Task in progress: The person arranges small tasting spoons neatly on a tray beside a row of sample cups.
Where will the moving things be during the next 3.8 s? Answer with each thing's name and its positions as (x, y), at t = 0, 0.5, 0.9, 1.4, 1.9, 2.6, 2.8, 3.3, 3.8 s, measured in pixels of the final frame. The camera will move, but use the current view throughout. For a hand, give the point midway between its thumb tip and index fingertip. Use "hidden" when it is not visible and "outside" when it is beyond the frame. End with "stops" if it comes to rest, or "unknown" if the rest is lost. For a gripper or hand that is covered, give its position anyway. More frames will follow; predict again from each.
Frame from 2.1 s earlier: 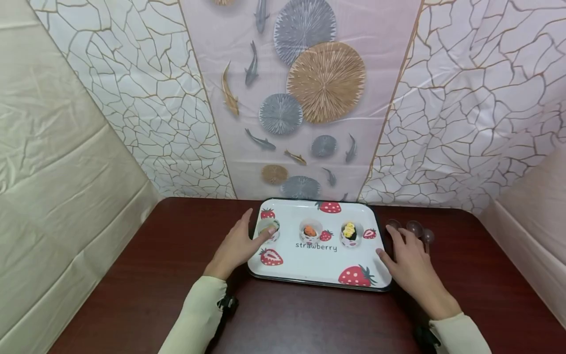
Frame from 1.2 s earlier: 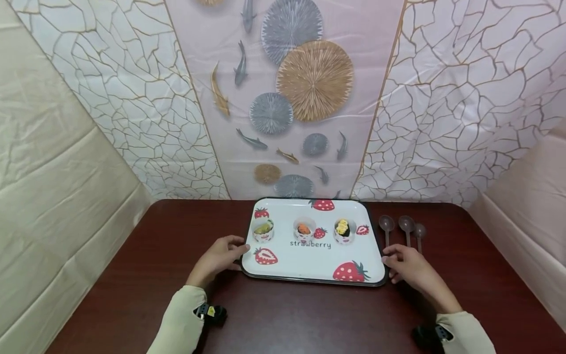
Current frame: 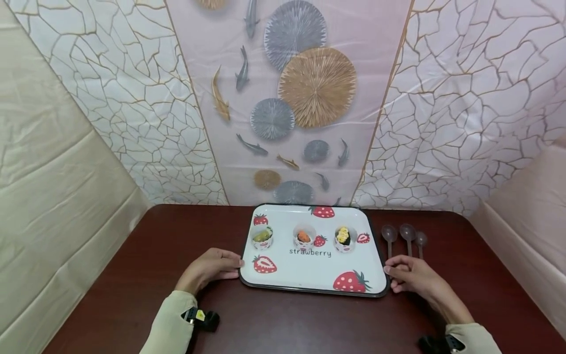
right hand: (389, 266) (389, 267) (391, 263) (398, 249) (391, 254) (391, 252) (392, 252) (394, 258) (397, 256)

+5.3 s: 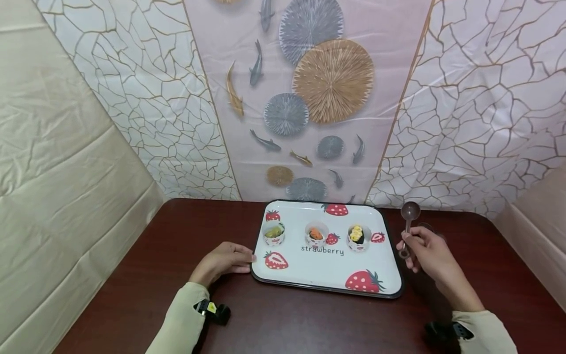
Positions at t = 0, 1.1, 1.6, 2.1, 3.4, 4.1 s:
brown plastic spoon: (408, 225) (372, 222) (353, 219) (336, 217) (296, 230) (295, 239)
right hand: (406, 233) (372, 235) (354, 235) (337, 232) (301, 246) (300, 250)

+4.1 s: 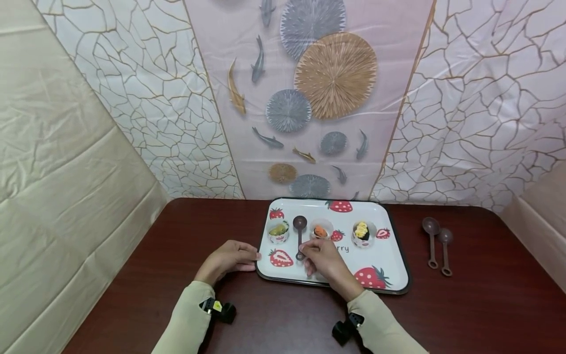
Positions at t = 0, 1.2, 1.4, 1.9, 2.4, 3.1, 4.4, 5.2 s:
right hand: (305, 248) (306, 257) (304, 258) (305, 257) (317, 256) (372, 224) (427, 235) (432, 247)

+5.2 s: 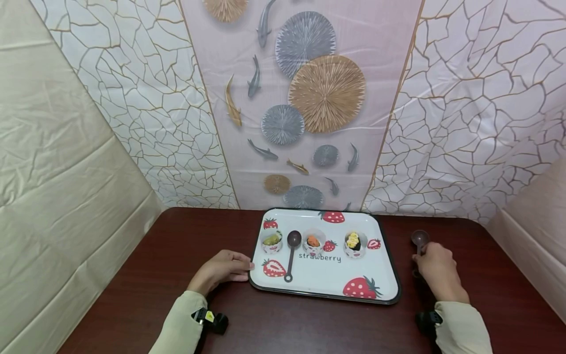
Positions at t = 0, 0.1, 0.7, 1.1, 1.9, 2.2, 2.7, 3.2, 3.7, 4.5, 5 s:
brown plastic spoon: (418, 250) (417, 250) (408, 250) (402, 247) (400, 251) (398, 252) (399, 247) (392, 241) (376, 236) (367, 230) (356, 231)
right hand: (421, 257) (420, 259) (409, 263) (404, 258) (403, 263) (403, 265) (404, 260) (398, 252) (381, 250) (370, 248) (360, 251)

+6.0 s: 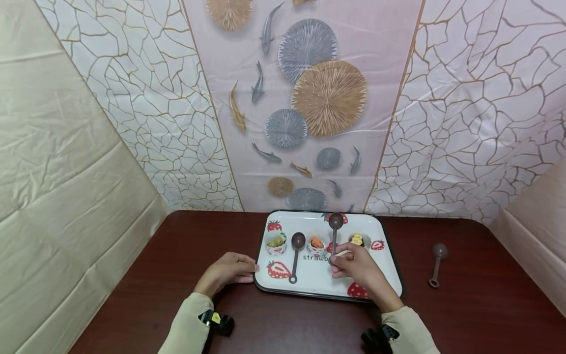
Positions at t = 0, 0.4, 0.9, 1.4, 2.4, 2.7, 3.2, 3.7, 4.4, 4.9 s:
brown plastic spoon: (334, 235) (334, 239) (335, 248) stops
small brown plastic spoon: (437, 264) (437, 264) (437, 264) (437, 264) (437, 264) (437, 264) (437, 264) (437, 264) (437, 264) (449, 262)
right hand: (338, 255) (337, 257) (339, 263) (340, 266) (351, 261) (360, 254) (394, 254) (422, 255) (431, 269) (434, 280)

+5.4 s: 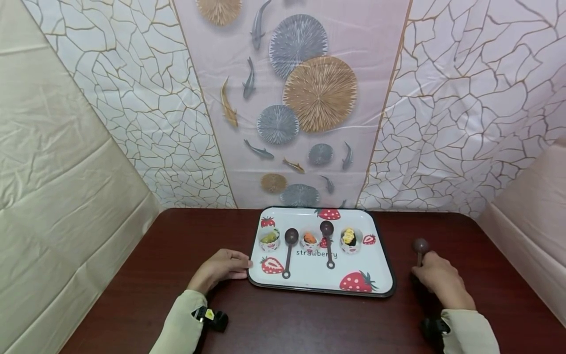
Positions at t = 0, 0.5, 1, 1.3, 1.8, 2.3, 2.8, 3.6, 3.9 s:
small brown plastic spoon: (419, 257) (417, 255) (412, 255) (411, 254) (408, 257) (404, 246) (383, 239) (367, 240) (364, 238)
right hand: (422, 271) (423, 266) (416, 269) (416, 268) (413, 267) (406, 252) (385, 246) (373, 248) (373, 243)

